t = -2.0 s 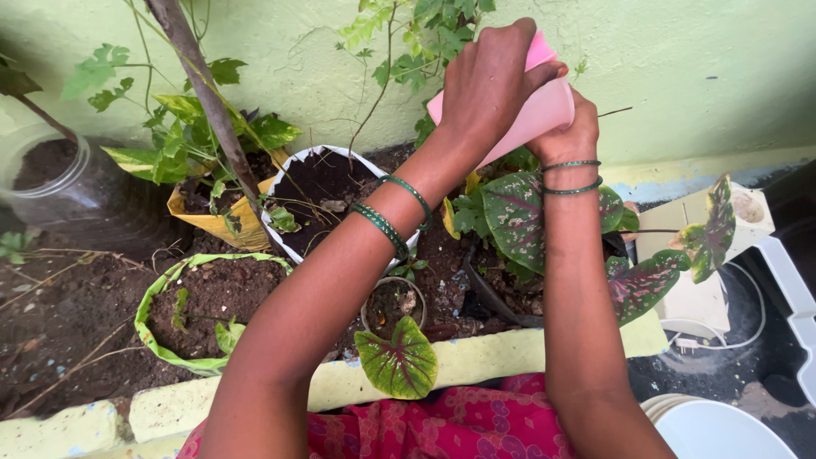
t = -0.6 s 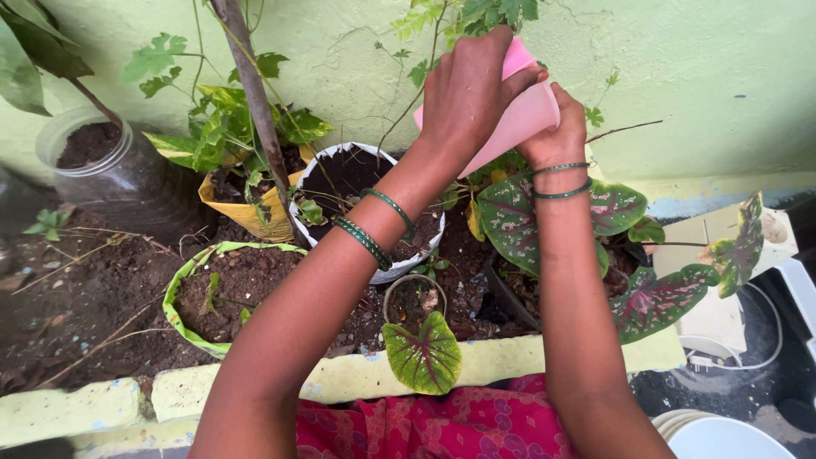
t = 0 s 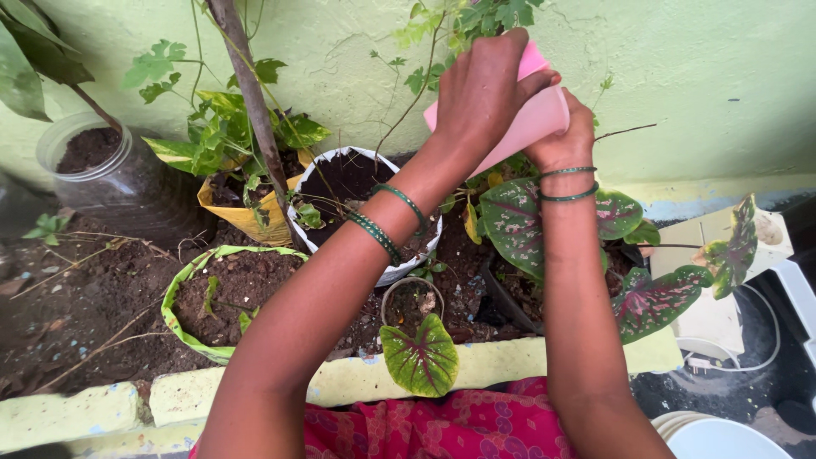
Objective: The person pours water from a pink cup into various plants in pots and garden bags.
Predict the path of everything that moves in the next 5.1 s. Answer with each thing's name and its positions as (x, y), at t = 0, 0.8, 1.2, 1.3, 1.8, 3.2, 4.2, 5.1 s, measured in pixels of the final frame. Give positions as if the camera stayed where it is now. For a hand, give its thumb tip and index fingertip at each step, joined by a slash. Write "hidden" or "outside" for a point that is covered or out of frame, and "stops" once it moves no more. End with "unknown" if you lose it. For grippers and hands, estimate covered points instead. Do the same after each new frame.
pink plastic mug: (516, 115) (563, 125) (580, 132) (582, 133) (585, 142) (554, 150) (594, 128) (590, 114)
left hand: (556, 76)/(512, 64) (612, 85)/(565, 71) (629, 92)/(582, 80) (630, 94)/(582, 82) (638, 100)/(584, 84) (605, 113)/(559, 97) (654, 89)/(610, 70) (648, 80)/(606, 61)
right hand: (556, 89)/(549, 77) (602, 92)/(605, 84) (620, 103)/(617, 90) (620, 106)/(618, 92) (625, 107)/(627, 92) (597, 113)/(604, 102) (640, 98)/(652, 87) (636, 89)/(641, 81)

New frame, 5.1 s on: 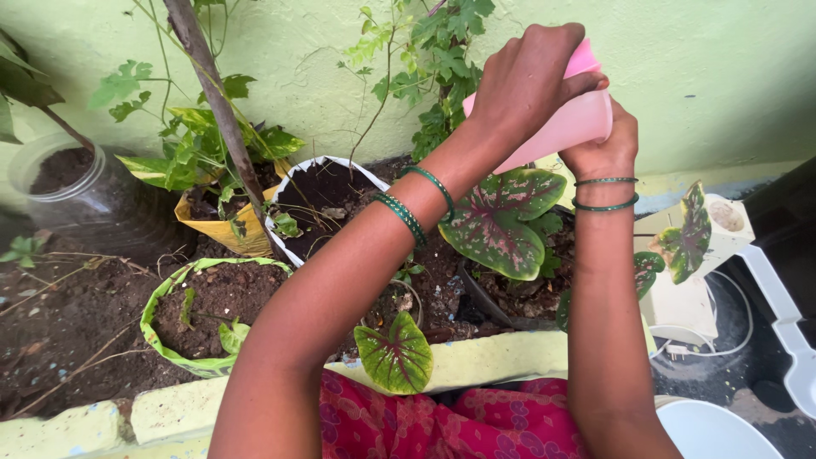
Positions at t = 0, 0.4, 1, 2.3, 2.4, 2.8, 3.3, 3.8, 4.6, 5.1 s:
pink plastic mug: (552, 115) (524, 111) (495, 112) (495, 122) (501, 122) (522, 123) (559, 122) (577, 129) (561, 129) (517, 131)
left hand: (603, 80)/(563, 63) (570, 77)/(532, 59) (536, 77)/(499, 61) (536, 88)/(499, 72) (542, 87)/(505, 72) (567, 89)/(530, 72) (610, 91)/(574, 73) (630, 101)/(595, 81) (613, 99)/(576, 78) (559, 99)/(520, 84)
right hand: (600, 87)/(603, 79) (570, 85)/(570, 77) (540, 86)/(541, 76) (538, 95)/(536, 87) (543, 91)/(544, 86) (562, 93)/(562, 87) (598, 94)/(610, 90) (613, 106)/(626, 99) (599, 104)/(601, 97) (553, 105)/(556, 96)

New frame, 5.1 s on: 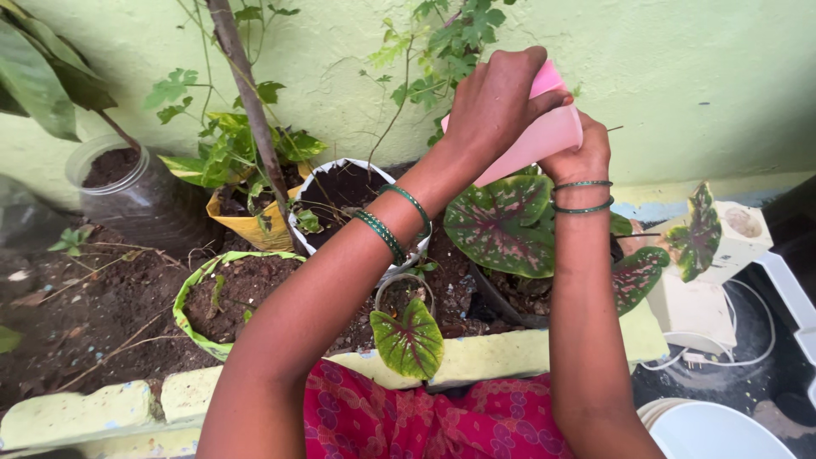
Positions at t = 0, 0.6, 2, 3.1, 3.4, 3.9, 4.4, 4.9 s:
pink plastic mug: (528, 128) (484, 129) (350, 172) (213, 233) (182, 237) (160, 204) (152, 176) (159, 167)
left hand: (567, 97)/(530, 83) (519, 97)/(481, 85) (370, 129)/(327, 121) (216, 190)/(168, 194) (179, 194)/(134, 203) (154, 165)/(118, 174) (139, 139)/(113, 144) (140, 121)/(116, 139)
right hand: (566, 106)/(569, 98) (529, 105)/(527, 95) (413, 110)/(409, 104) (307, 130)/(282, 137) (277, 134)/(251, 142) (271, 113)/(235, 133) (272, 107)/(257, 124) (279, 109)/(267, 119)

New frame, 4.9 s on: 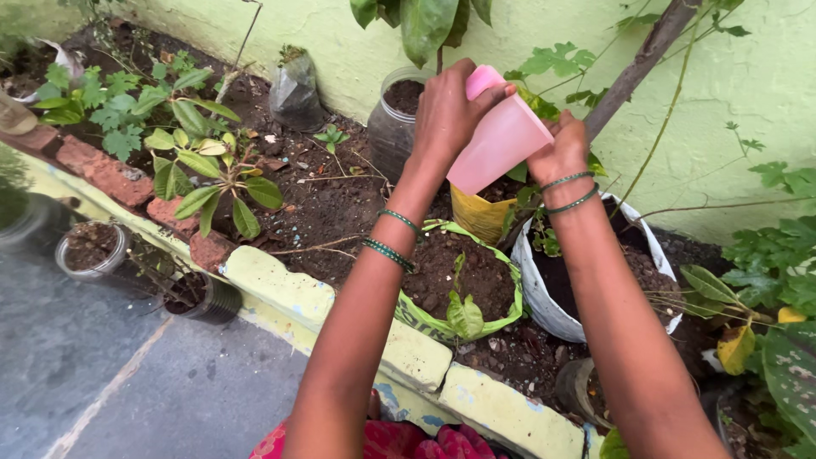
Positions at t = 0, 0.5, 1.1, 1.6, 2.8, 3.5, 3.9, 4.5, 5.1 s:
pink plastic mug: (492, 133) (473, 119) (473, 113) (471, 112) (494, 104) (501, 115) (497, 114) (491, 107) (496, 98)
left hand: (514, 87)/(472, 90) (491, 76)/(458, 56) (502, 80)/(469, 52) (505, 86)/(475, 62) (536, 86)/(509, 57) (528, 103)/(506, 79) (523, 104)/(505, 82) (519, 97)/(505, 70) (527, 92)/(511, 64)
right hand: (568, 112)/(550, 116) (557, 104)/(524, 113) (548, 103)/(524, 109) (539, 107)/(517, 107) (551, 108)/(537, 98) (560, 119)/(540, 115) (556, 120)/(537, 115) (546, 113)/(526, 107) (546, 109)/(532, 100)

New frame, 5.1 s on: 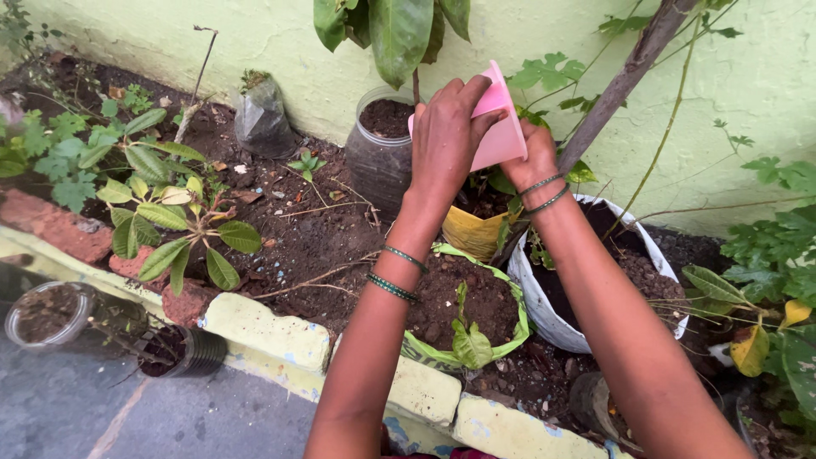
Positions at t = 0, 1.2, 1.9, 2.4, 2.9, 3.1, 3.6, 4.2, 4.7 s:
pink plastic mug: (473, 122) (470, 118) (462, 115) (470, 117) (479, 114) (485, 115) (499, 115) (495, 112) (478, 112)
left hand: (505, 114)/(485, 87) (502, 108)/(481, 81) (496, 106)/(476, 79) (510, 111)/(493, 86) (520, 111)/(503, 87) (526, 111)/(510, 86) (542, 112)/(525, 85) (537, 110)/(520, 82) (521, 107)/(502, 81)
right hand: (519, 120)/(505, 113) (521, 122)/(507, 110) (512, 117)/(498, 103) (524, 119)/(510, 106) (531, 119)/(522, 108) (536, 118)/(526, 105) (553, 117)/(535, 99) (549, 114)/(537, 100) (537, 110)/(521, 96)

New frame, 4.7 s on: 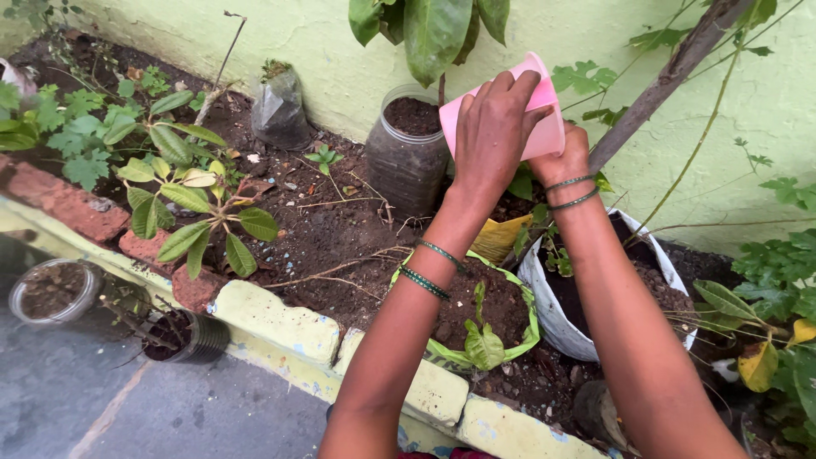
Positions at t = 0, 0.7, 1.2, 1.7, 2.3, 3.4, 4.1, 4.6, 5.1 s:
pink plastic mug: (505, 112) (486, 113) (481, 118) (484, 118) (484, 119) (485, 114) (484, 142) (498, 188) (480, 227)
left hand: (548, 110)/(532, 83) (528, 109)/(512, 82) (526, 111)/(509, 84) (527, 112)/(511, 85) (531, 111)/(512, 86) (533, 109)/(515, 80) (538, 134)/(517, 106) (552, 173)/(526, 141) (537, 209)/(511, 174)
right hand: (555, 116)/(539, 101) (536, 112)/(520, 95) (529, 113)/(516, 95) (529, 116)/(514, 99) (529, 117)/(516, 103) (537, 113)/(525, 95) (538, 128)/(525, 110) (546, 151)/(526, 129) (526, 172)/(508, 154)

